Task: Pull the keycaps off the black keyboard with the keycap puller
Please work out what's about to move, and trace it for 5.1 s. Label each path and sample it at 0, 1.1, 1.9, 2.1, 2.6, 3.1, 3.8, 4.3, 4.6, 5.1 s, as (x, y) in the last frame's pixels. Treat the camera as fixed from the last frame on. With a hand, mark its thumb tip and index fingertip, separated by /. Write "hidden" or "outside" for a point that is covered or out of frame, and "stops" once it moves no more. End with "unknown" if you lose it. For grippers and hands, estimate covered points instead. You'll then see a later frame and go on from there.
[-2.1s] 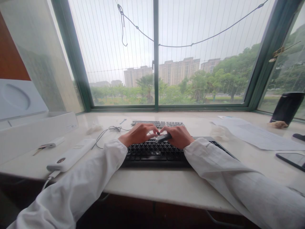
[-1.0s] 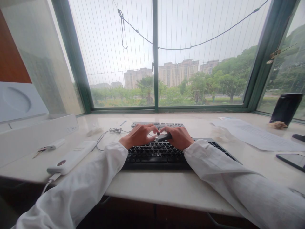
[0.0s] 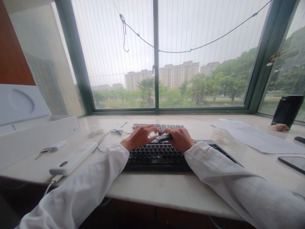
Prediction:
dark keycap puller: (165, 138) (167, 138) (176, 133) (176, 133) (176, 134) (175, 133) (175, 133) (169, 136) (168, 138) (166, 140)
black keycap: (160, 134) (147, 125) (148, 128) (149, 129) (150, 129) (149, 130) hidden hidden hidden hidden
left hand: (157, 136)/(159, 133) (147, 127)/(147, 125) (149, 129)/(149, 129) (149, 129)/(149, 129) (149, 129)/(150, 129) (149, 130)/(150, 130) (161, 139)/(160, 138) (157, 161)/(161, 154) (158, 161)/(163, 156) (160, 160)/(162, 155)
right hand: (169, 138)/(163, 133) (175, 137)/(173, 138) (183, 132)/(182, 133) (183, 132)/(181, 133) (182, 133)/(181, 134) (182, 133)/(181, 134) (180, 133)/(180, 135) (169, 134)/(171, 137) (169, 137)/(169, 138) (165, 138)/(164, 142)

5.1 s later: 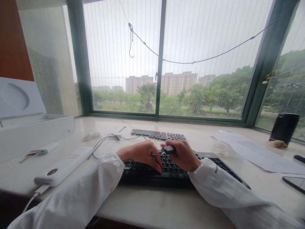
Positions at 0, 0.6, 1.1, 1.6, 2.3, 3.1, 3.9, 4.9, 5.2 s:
dark keycap puller: (169, 150) (166, 155) (170, 148) (172, 141) (173, 140) (167, 140) (168, 141) (169, 140) (161, 147)
left hand: (162, 173)/(164, 168) (160, 181)/(162, 167) (160, 179)/(162, 166) (163, 170)/(163, 165) (159, 169)/(160, 165) (158, 169)/(158, 165) (159, 169)/(159, 165) (159, 169)/(156, 167) (157, 168)/(153, 163)
right hand: (167, 148)/(166, 152) (164, 148)/(168, 153) (164, 145)/(165, 152) (162, 140)/(161, 147) (162, 140)/(166, 149) (156, 140)/(160, 150) (157, 141)/(159, 151) (159, 140)/(163, 148) (150, 150)/(154, 159)

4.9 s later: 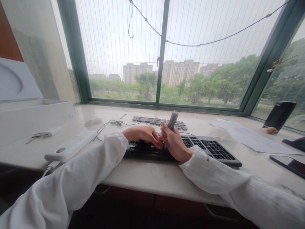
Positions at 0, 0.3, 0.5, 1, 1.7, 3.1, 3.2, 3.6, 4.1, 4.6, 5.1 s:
dark keycap puller: (172, 122) (165, 128) (163, 130) (162, 135) (174, 128) (167, 129) (167, 129) (166, 129) (166, 129) stops
black keycap: hidden hidden hidden hidden (166, 145) (159, 129) stops
left hand: (161, 149)/(158, 147) (160, 148)/(156, 144) (156, 144)/(152, 143) (154, 143)/(152, 144) (163, 147)/(161, 144) (160, 129)/(158, 130) (160, 129)/(158, 130) (160, 128)/(159, 130) (160, 127)/(159, 128) (158, 128)/(160, 129) (157, 127)/(159, 128)
right hand: (162, 122)/(165, 130) (155, 130)/(158, 139) (154, 133)/(155, 140) (151, 142)/(151, 144) (162, 127)/(165, 133) (163, 130)/(163, 127) (163, 130)/(163, 127) (165, 130)/(163, 126) (166, 130)/(163, 126) stops

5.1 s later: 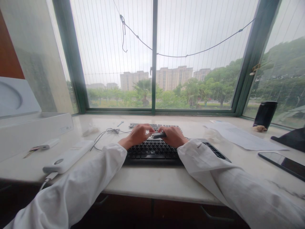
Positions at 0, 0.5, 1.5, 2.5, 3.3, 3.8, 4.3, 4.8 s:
dark keycap puller: (159, 135) (159, 135) (162, 130) (160, 132) (159, 134) stops

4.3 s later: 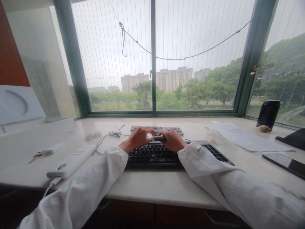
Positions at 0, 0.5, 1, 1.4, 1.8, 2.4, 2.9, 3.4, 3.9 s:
dark keycap puller: (159, 139) (159, 139) (159, 140) (159, 139) (160, 138) (165, 132) (173, 131) stops
black keycap: (156, 135) (156, 134) (156, 135) (154, 134) (153, 133) (144, 130) (140, 128) (143, 127) (147, 131)
left hand: (151, 137)/(156, 135) (151, 137)/(156, 136) (151, 139)/(155, 136) (152, 136)/(153, 133) (152, 136)/(153, 133) (145, 131)/(144, 129) (141, 129)/(140, 127) (145, 127)/(143, 127) (147, 132)/(147, 131)
right hand: (161, 139)/(158, 137) (161, 139)/(158, 138) (162, 140)/(159, 139) (163, 139)/(159, 139) (162, 138)/(158, 136) (170, 133)/(167, 130) (180, 133)/(179, 132) stops

